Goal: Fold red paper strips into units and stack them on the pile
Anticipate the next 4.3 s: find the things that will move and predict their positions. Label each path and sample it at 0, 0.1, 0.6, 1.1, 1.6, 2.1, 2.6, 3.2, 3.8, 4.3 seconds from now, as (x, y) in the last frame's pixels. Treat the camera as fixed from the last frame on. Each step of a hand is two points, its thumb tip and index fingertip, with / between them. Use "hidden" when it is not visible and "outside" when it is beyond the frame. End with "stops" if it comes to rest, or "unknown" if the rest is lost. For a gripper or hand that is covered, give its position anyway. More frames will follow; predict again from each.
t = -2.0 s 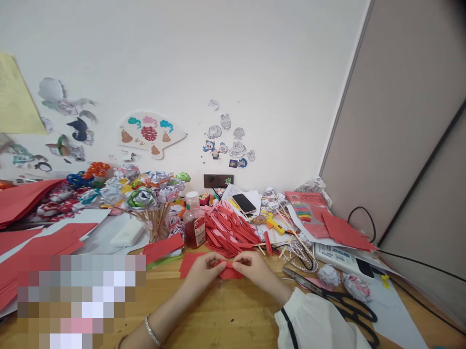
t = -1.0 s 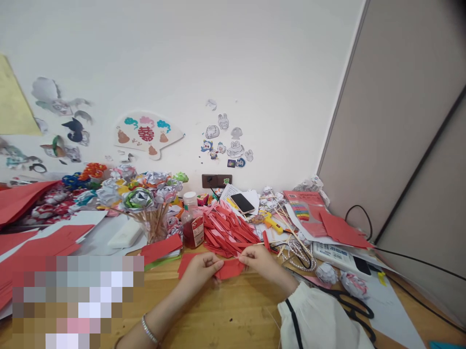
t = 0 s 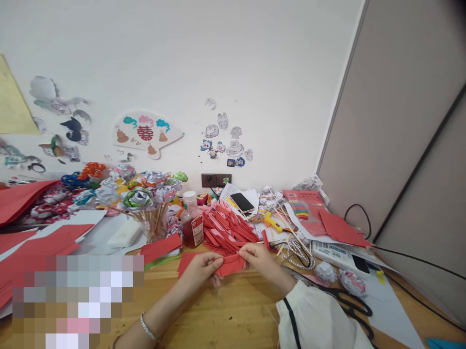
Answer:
red paper strip: (230, 266) (230, 266) (229, 269) (227, 280) (227, 273) (224, 281) (222, 256) (226, 255) (226, 260) (227, 266)
left hand: (227, 259)/(224, 268) (226, 258)/(224, 268) (228, 259)/(222, 270) (228, 270)/(223, 284) (224, 269)/(224, 280) (228, 266)/(221, 276) (224, 256)/(218, 254) (218, 251)/(220, 248) (223, 254)/(222, 260) (228, 260)/(225, 267)
right hand: (239, 251)/(240, 262) (239, 252)/(240, 262) (235, 259)/(238, 269) (231, 268)/(232, 280) (238, 257)/(239, 269) (230, 262)/(226, 258) (229, 264)/(230, 263) (237, 251)/(230, 246) (236, 254)/(230, 254) (231, 260)/(232, 271)

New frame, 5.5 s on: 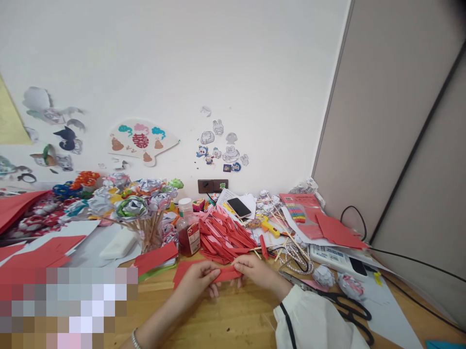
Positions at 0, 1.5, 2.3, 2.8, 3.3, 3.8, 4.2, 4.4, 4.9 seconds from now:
red paper strip: (226, 274) (225, 273) (222, 266) (220, 267) (213, 257) (221, 268) (225, 255) (235, 246) hidden
red paper sheet: (183, 270) (183, 270) (183, 270) (183, 270) (183, 270) (183, 270) (183, 270) (183, 270) (206, 268)
left hand: (224, 269)/(221, 277) (225, 272)/(221, 274) (219, 262)/(214, 272) (218, 260)/(215, 271) (205, 249)/(202, 257) (217, 258)/(212, 268) (211, 254)/(212, 264) (207, 278)/(207, 264) (207, 257)/(208, 265)
right hand: (235, 265)/(231, 275) (230, 276)/(227, 275) (227, 270)/(229, 279) (224, 271)/(226, 278) (232, 265)/(232, 274) (227, 275)/(231, 285) (238, 252)/(237, 265) (250, 246)/(251, 243) (241, 255)/(238, 251)

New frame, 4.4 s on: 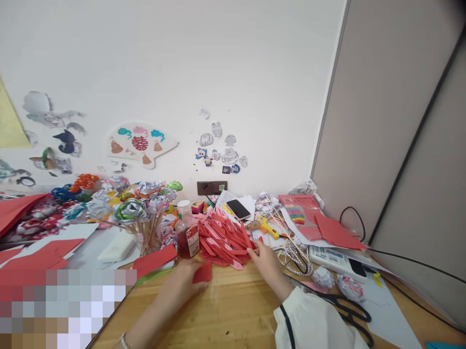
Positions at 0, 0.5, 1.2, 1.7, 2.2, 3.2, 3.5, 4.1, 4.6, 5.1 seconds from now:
red paper sheet: (200, 272) (204, 271) (217, 292) (214, 291) (215, 294) (215, 299) (213, 298) (214, 300) (214, 298) (219, 288)
left hand: (206, 281)/(206, 267) (206, 260)/(207, 268) (225, 271)/(226, 275) (224, 269)/(226, 272) (226, 275)/(229, 283) (229, 275)/(226, 290) (228, 273)/(228, 285) (230, 274)/(229, 288) (232, 280)/(225, 289) (233, 290)/(224, 291)
right hand: (249, 248)/(250, 245) (241, 257)/(237, 253) (220, 283)/(224, 289) (228, 270)/(226, 265) (226, 272)/(228, 271) (224, 273)/(226, 274) (226, 270)/(223, 269) (224, 271)/(225, 277) (227, 268)/(229, 277) (232, 262)/(233, 271)

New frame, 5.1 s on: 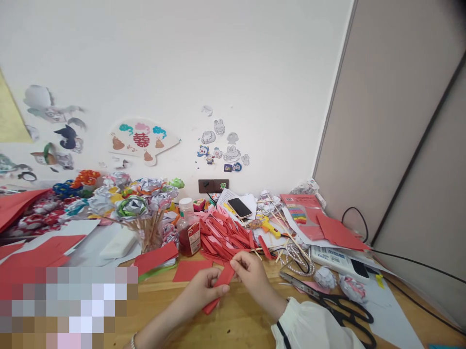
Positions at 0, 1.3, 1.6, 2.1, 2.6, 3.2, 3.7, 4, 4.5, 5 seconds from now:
red paper sheet: (220, 286) (229, 261) (227, 264) (220, 287) (224, 266) (224, 274) (223, 273) (221, 276) (220, 280) (220, 282)
left hand: (234, 289)/(225, 290) (229, 278)/(226, 284) (229, 278)/(225, 283) (228, 270)/(231, 283) (225, 265)/(224, 276) (224, 270)/(222, 277) (223, 269)/(224, 273) (223, 272)/(223, 277) (223, 271)/(224, 278) (225, 272)/(228, 277)
right hand: (233, 261)/(234, 269) (231, 264)/(229, 266) (241, 249)/(240, 261) (232, 262)/(232, 273) (236, 257)/(230, 268) (235, 258)/(231, 269) (233, 260)/(230, 272) (228, 270)/(226, 267) (230, 262)/(226, 262) (225, 271)/(231, 275)

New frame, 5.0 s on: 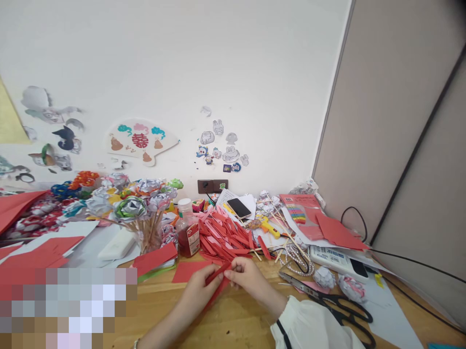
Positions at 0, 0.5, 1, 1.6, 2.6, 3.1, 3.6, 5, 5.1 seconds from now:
red paper sheet: (219, 283) (220, 281) (220, 282) (219, 287) (216, 293) (214, 301) (214, 301) (231, 300) (232, 300)
left hand: (224, 273)/(228, 277) (223, 273)/(225, 280) (223, 274)/(226, 280) (226, 276)/(228, 284) (223, 275)/(222, 289) (225, 276)/(227, 283) (224, 274)/(222, 282) (221, 264)/(223, 278) (224, 268)/(224, 281)
right hand: (224, 272)/(231, 276) (229, 269)/(229, 270) (226, 270)/(229, 274) (225, 275)/(228, 281) (227, 279)/(231, 286) (227, 278)/(228, 288) (228, 274)/(230, 289) (228, 269)/(233, 283) (229, 268)/(233, 281)

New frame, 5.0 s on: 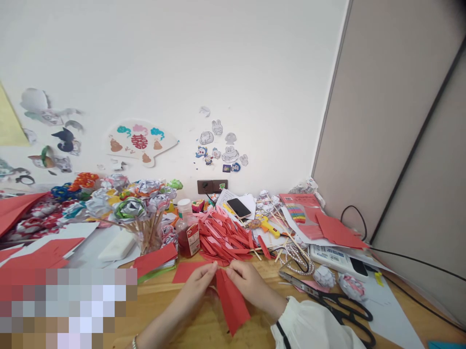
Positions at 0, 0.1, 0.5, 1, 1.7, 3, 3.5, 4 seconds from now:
red paper sheet: (231, 300) (232, 299) (233, 303) (233, 302) (230, 305) (228, 298) (223, 270) (222, 293)
left hand: (221, 264)/(223, 278) (224, 268)/(224, 281) (223, 270)/(225, 281) (228, 275)/(224, 287) (227, 274)/(221, 288) (223, 269)/(217, 280) (222, 266)/(212, 276) (229, 279)/(232, 285)
right hand: (228, 268)/(233, 282) (229, 268)/(233, 281) (228, 272)/(233, 284) (228, 272)/(234, 284) (225, 281)/(230, 288) (227, 272)/(232, 284) (232, 263)/(233, 263) (227, 275)/(225, 270)

